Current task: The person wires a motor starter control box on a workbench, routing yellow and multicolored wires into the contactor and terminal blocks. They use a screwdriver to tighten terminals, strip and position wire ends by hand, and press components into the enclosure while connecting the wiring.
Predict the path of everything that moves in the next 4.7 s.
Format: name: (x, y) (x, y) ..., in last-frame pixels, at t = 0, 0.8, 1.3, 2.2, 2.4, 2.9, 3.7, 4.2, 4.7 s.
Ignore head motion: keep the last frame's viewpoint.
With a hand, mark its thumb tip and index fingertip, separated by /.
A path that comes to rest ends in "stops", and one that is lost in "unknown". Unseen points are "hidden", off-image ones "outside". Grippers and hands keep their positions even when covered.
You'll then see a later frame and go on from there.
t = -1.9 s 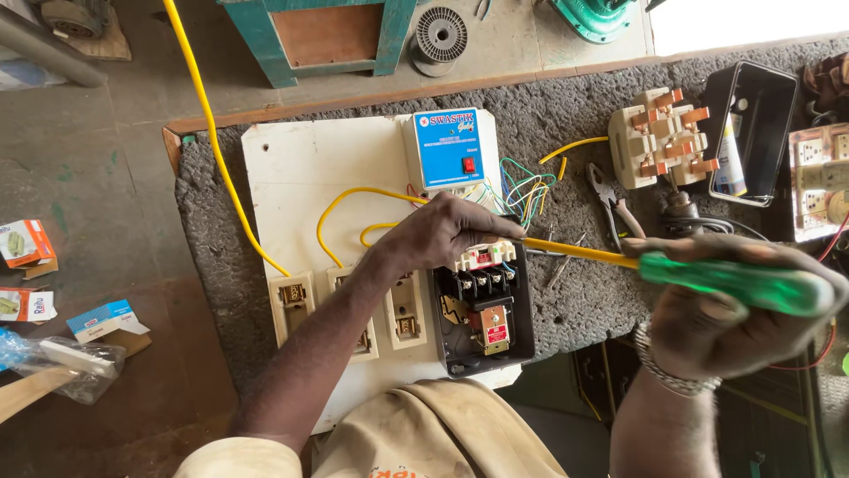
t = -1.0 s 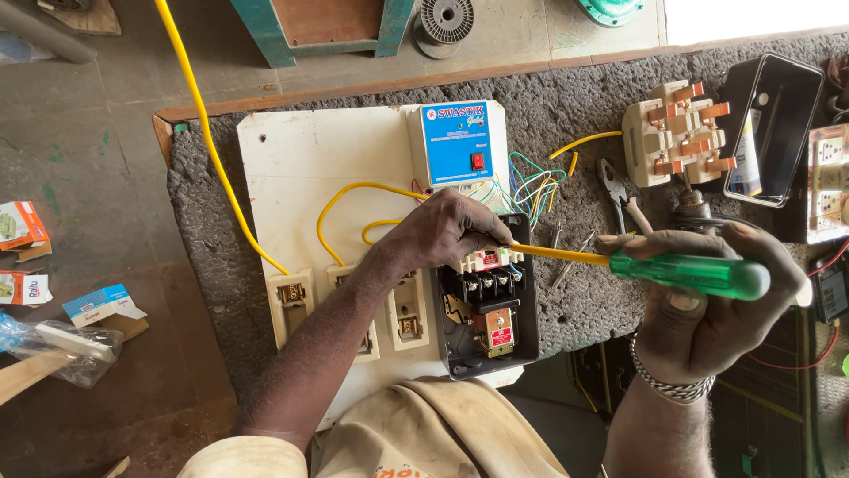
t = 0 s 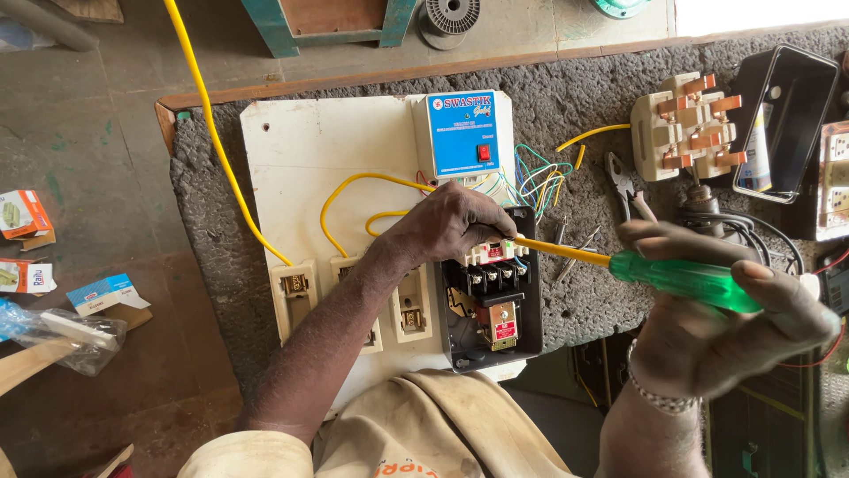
green-handled screwdriver with yellow shaft: (617, 264) (654, 281) (723, 300) (622, 320) (634, 331) (685, 312) (744, 244) (738, 266) (711, 271)
left hand: (500, 240)/(513, 231) (600, 285)/(629, 274) (642, 319)/(632, 273) (545, 311)/(561, 292) (546, 318)/(545, 289) (572, 269)/(572, 246) (527, 219)/(520, 227) (535, 221)/(521, 233) (533, 221)/(521, 234)
right hand: (725, 308)/(742, 272) outside/(791, 316) (659, 285)/(707, 245) (574, 310)/(584, 292) (571, 319)/(586, 295) (615, 287)/(633, 269) (754, 262)/(764, 226) (672, 253)/(683, 228) (637, 253)/(652, 235)

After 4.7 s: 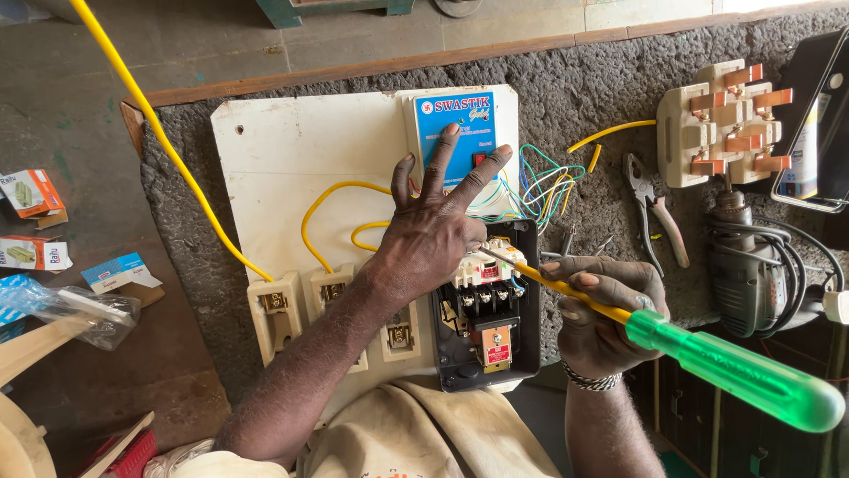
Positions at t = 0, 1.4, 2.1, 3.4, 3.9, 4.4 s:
green-handled screwdriver with yellow shaft: (639, 327) (637, 317) (632, 303) (597, 163) (586, 187) (586, 187)
looped yellow wire: (338, 186) (338, 186) (338, 186) (361, 178) (346, 192) (342, 196)
left hand: (475, 235)/(463, 249) (482, 235)/(468, 250) (474, 240)/(467, 256) (356, 223)/(349, 209) (390, 226)/(377, 214) (387, 226)/(380, 223)
right hand: (566, 292)/(586, 271) (561, 291)/(591, 274) (538, 295)/(563, 286) (598, 234)/(609, 223) (484, 284)/(475, 263) (470, 302)/(475, 257)

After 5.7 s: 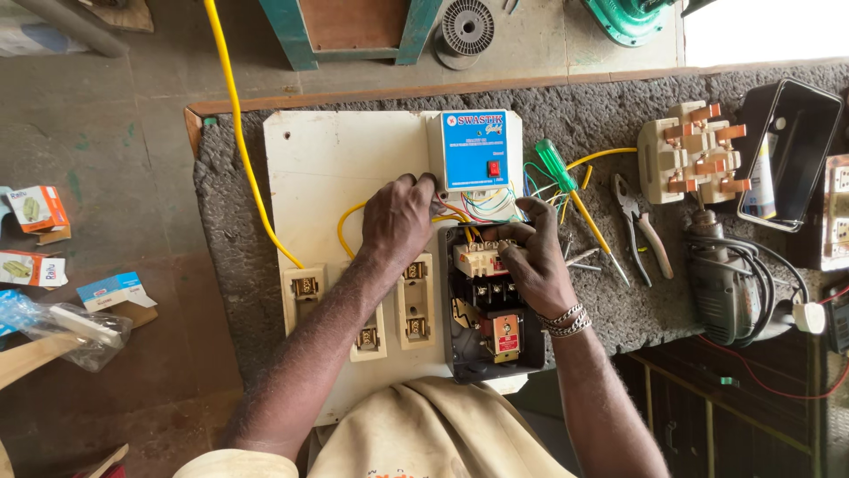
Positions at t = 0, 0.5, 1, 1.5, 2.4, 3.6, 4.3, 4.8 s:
looped yellow wire: (369, 203) (377, 195) (386, 195) (379, 214) (343, 240) (298, 236) (314, 223) (331, 212)
left hand: (423, 201)/(422, 196) (471, 221)/(468, 226) (484, 210)/(476, 220) (374, 224)/(373, 215) (315, 245)/(319, 242) (349, 227)/(357, 229) (390, 246)/(386, 249) (412, 241)/(396, 240)
right hand: (504, 246)/(519, 203) (504, 247)/(519, 202) (515, 247)/(530, 207) (445, 261)/(468, 197) (350, 271)/(417, 199) (383, 258)/(445, 203) (412, 248)/(478, 202) (425, 245)/(424, 238)

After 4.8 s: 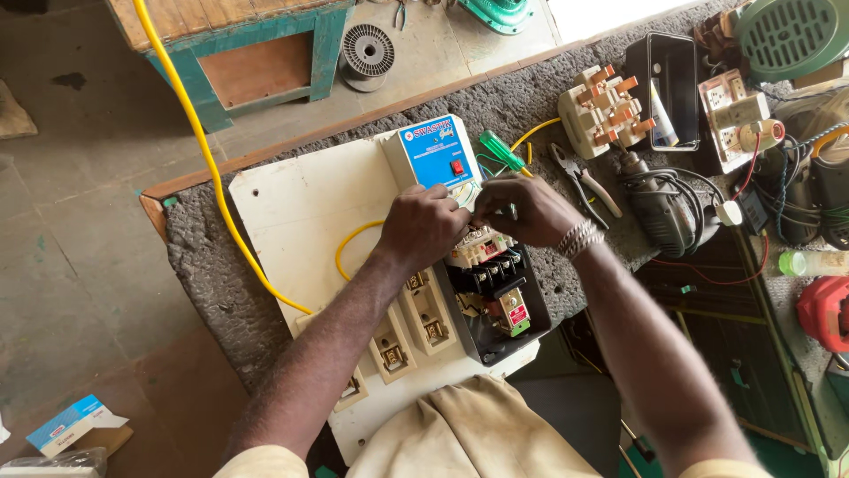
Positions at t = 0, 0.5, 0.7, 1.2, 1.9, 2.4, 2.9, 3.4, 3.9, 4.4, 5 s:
looped yellow wire: (367, 226) (389, 228) (405, 218) (408, 212) (412, 216) (414, 221) (409, 223) (420, 211) (432, 210) (437, 213) (439, 199)
left hand: (463, 222)/(448, 226) (477, 218)/(473, 223) (485, 210)/(483, 215) (491, 216)/(495, 206) (499, 213)/(487, 216) (505, 220)/(494, 216) (502, 220)/(488, 218) (500, 206)/(505, 215) (508, 212)/(505, 218) (513, 213)/(508, 220) (512, 207)/(509, 211)
right hand: (479, 220)/(477, 214) (508, 221)/(493, 222) (526, 213)/(510, 214) (517, 215)/(505, 209) (517, 209)/(514, 207) (532, 249)/(514, 216) (533, 268)/(512, 219) (588, 215)/(558, 210) (571, 247)/(555, 224) (574, 252)/(556, 230) (567, 239)/(550, 220)

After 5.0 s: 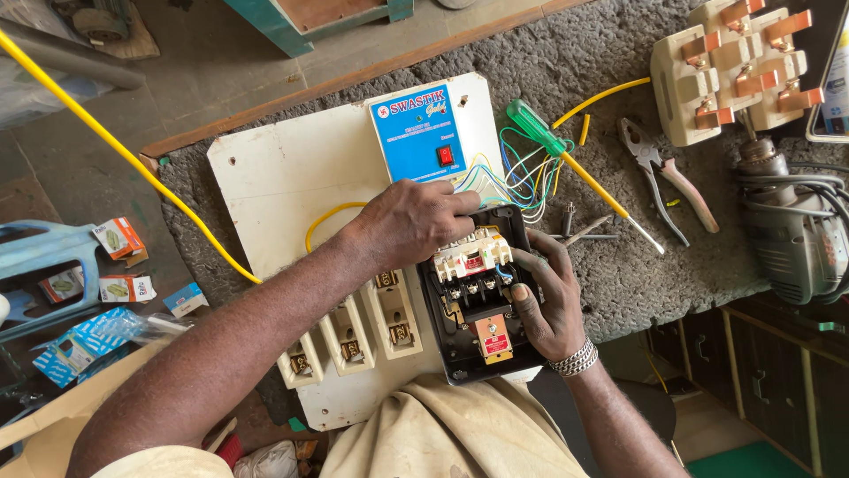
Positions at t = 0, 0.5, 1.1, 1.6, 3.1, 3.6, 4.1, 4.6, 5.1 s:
green-handled screwdriver with yellow shaft: (581, 173) (581, 173) (581, 173) (581, 173) (581, 173) (581, 173) (581, 173) (574, 166) (615, 133)
looped yellow wire: (340, 207) (339, 206) (342, 207) (325, 209) (343, 213) (346, 223) (350, 225) (348, 224) (364, 225)
left hand: (451, 225)/(441, 231) (455, 221)/(447, 228) (465, 224)/(456, 231) (430, 215)/(432, 215) (326, 222)/(317, 214) (324, 233)/(332, 224) (324, 231)/(346, 223) (316, 229)/(340, 219) (352, 236)/(355, 226)
right hand: (513, 286)/(510, 249) (513, 283)/(510, 247) (514, 283)/(512, 246) (535, 253)/(531, 226) (397, 244)/(402, 232) (397, 255)/(400, 239) (396, 264)/(390, 252) (497, 207)/(508, 196) (546, 200)/(541, 203)

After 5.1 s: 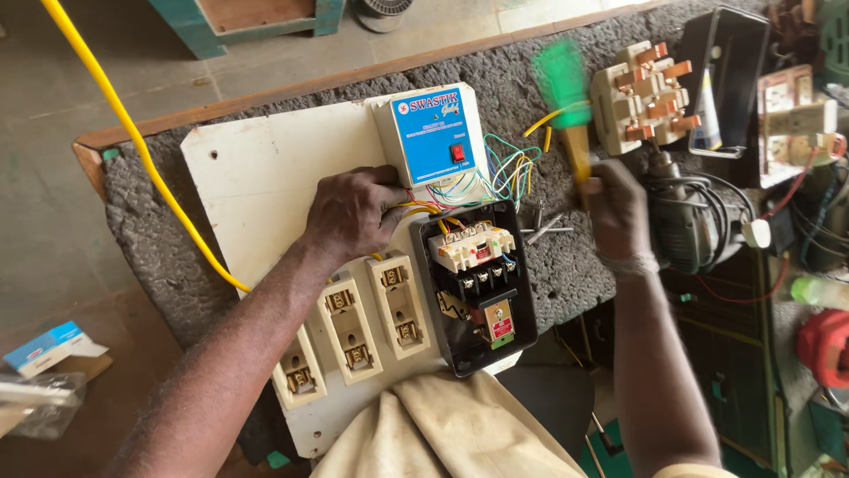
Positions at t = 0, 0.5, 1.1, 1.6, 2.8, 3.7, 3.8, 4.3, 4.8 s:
green-handled screwdriver with yellow shaft: (574, 137) (637, 168) (653, 163) (625, 191) (562, 191) (598, 177) (611, 182) (568, 179) (616, 159)
looped yellow wire: (405, 204) (332, 211) (353, 187) (363, 191) (422, 191) (329, 214) stops
left hand: (408, 211)/(409, 202) (418, 185)/(419, 188) (445, 198)/(445, 194) (471, 212)/(459, 224) (421, 191)/(410, 188) (416, 193)/(417, 185) stops
right hand: (584, 172)/(575, 176) (607, 168)/(583, 150) (632, 149)/(606, 130) (642, 178)/(586, 184) (585, 181)/(542, 199) (594, 172)/(547, 181) (595, 180)/(552, 184) (579, 173)/(532, 188) (596, 164)/(546, 176)

